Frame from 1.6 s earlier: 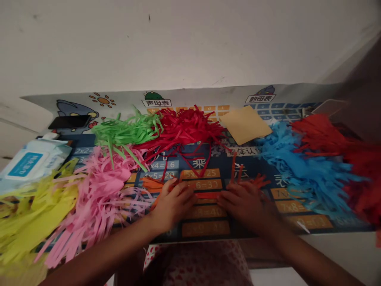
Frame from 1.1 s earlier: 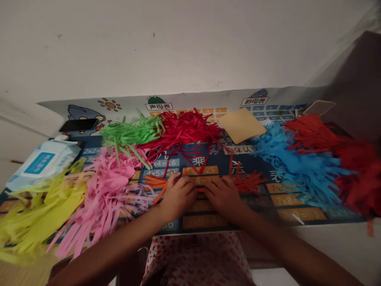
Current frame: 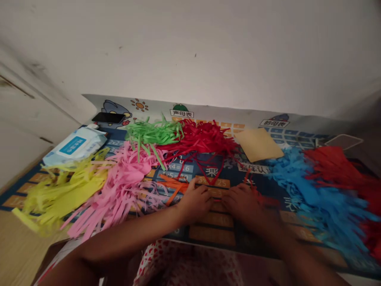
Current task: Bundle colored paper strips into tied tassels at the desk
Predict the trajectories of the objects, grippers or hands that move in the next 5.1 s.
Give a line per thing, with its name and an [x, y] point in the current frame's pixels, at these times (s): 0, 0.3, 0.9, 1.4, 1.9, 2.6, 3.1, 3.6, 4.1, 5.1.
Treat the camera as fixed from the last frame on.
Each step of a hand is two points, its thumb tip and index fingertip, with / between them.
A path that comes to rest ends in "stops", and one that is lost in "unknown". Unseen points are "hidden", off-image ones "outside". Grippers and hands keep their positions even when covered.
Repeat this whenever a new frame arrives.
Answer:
orange paper tassel: [217, 199] [229, 241] [220, 246] [208, 230] [211, 238] [223, 244] [216, 248] [207, 251] [197, 227] [194, 235]
left hand: [210, 200]/[209, 204] [214, 233]/[223, 237] [214, 224]/[220, 228] [210, 215]/[221, 213] [203, 203]/[208, 202] [204, 213]/[208, 214] [207, 222]/[215, 220] [211, 222]/[218, 225] [201, 206]/[204, 210] [208, 207]/[211, 209]
right hand: [223, 200]/[222, 203] [224, 233]/[217, 242] [219, 224]/[219, 223] [214, 214]/[215, 217] [208, 210]/[209, 204] [215, 219]/[215, 227] [213, 228]/[213, 231] [214, 224]/[219, 222] [227, 185]/[225, 182] [215, 209]/[216, 205]

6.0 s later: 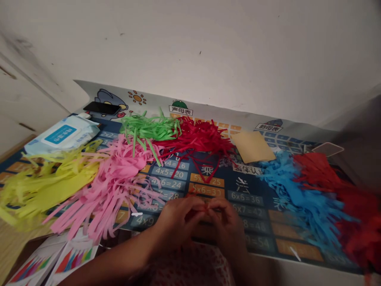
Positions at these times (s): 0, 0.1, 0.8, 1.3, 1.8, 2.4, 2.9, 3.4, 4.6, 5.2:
orange paper tassel: [196, 213] [194, 214] [188, 242] [171, 246] [168, 251] [169, 247] [173, 278] outside outside outside
white string: hidden hidden outside [189, 283] outside outside outside outside outside [184, 283]
left hand: [202, 211]/[203, 208] [202, 212]/[203, 209] [201, 246]/[203, 241] [188, 279]/[190, 275] outside [185, 285]/outside [179, 271]/[180, 273] outside [184, 280]/[185, 270] [178, 279]/[175, 267]
right hand: [210, 210]/[209, 210] [209, 212]/[208, 212] [206, 242]/[204, 243] [196, 274]/[191, 276] outside/[188, 285] [194, 285]/[187, 278] [211, 283]/[208, 276] outside outside [193, 284]/outside

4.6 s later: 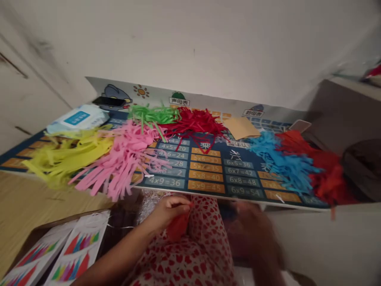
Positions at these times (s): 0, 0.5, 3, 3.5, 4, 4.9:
orange paper tassel: [179, 224] [180, 225] hidden [171, 212] stops
blue paper tassel: hidden hidden [275, 152] [269, 143] [212, 156] [182, 150]
white string: [211, 203] [193, 201] hidden hidden hidden hidden
left hand: [192, 209]/[192, 207] [188, 203]/[184, 203] unknown
right hand: [243, 205]/[238, 208] [199, 207]/[195, 216] [284, 141]/[287, 147] [251, 113]/[249, 118] [205, 130]/[207, 130] [206, 139]/[196, 136]

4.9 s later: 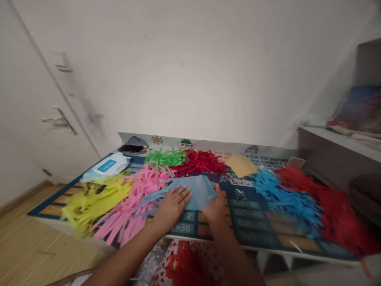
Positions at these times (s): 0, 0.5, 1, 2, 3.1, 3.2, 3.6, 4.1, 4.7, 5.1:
blue paper tassel: [193, 192] [214, 210] [213, 203] [213, 203] [212, 195] [214, 197] [213, 198] [213, 200] stops
left hand: [185, 203]/[194, 196] [208, 220]/[211, 214] [201, 208]/[205, 206] [204, 198]/[200, 200] [207, 198]/[207, 201] [206, 198]/[207, 201] [205, 198]/[206, 200] [205, 194]/[201, 198] [208, 200]/[209, 198] [205, 198]/[208, 200]
right hand: [213, 181]/[205, 179] [229, 227]/[225, 214] [226, 212]/[222, 206] [224, 200]/[224, 207] [219, 198]/[215, 196] [222, 199]/[220, 201] [221, 203]/[220, 206] [222, 201]/[224, 204] [226, 202]/[223, 203] [222, 202]/[222, 204]

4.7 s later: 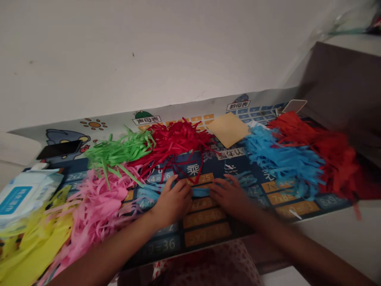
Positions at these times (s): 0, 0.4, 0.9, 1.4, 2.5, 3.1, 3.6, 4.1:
blue paper tassel: [200, 191] [200, 196] [199, 194] [201, 193] [200, 192] [202, 253] [187, 259] [166, 237]
left hand: [191, 198]/[192, 195] [186, 199]/[191, 200] [186, 192]/[185, 198] [194, 195]/[196, 197] [193, 191]/[198, 193] [190, 240]/[197, 238] [178, 226]/[184, 228] [172, 197]/[178, 199]
right hand: [214, 194]/[211, 195] [209, 193]/[210, 196] [212, 188]/[213, 188] [206, 189]/[207, 190] [205, 192]/[206, 194] [198, 237]/[203, 241] [199, 198]/[199, 204] [205, 168]/[204, 166]

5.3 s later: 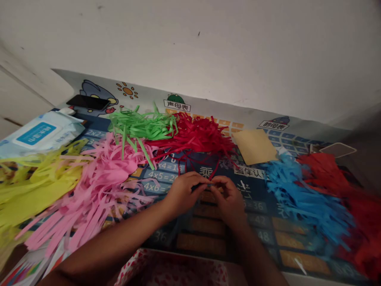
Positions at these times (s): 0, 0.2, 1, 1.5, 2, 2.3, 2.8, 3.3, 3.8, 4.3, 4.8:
blue paper tassel: [189, 208] [189, 209] [186, 213] [185, 216] [160, 266] [152, 281] outside outside outside outside outside
left hand: [205, 184]/[210, 184] [204, 184]/[205, 184] [206, 186]/[207, 186] [208, 202]/[210, 199] outside outside [138, 276]/[135, 283] outside [202, 281]/[192, 272] outside/[198, 281] outside/[180, 281]
right hand: [212, 187]/[211, 183] [209, 187]/[209, 184] [210, 188]/[209, 187] [209, 198]/[211, 192] [196, 273]/[195, 274] outside outside outside outside outside outside

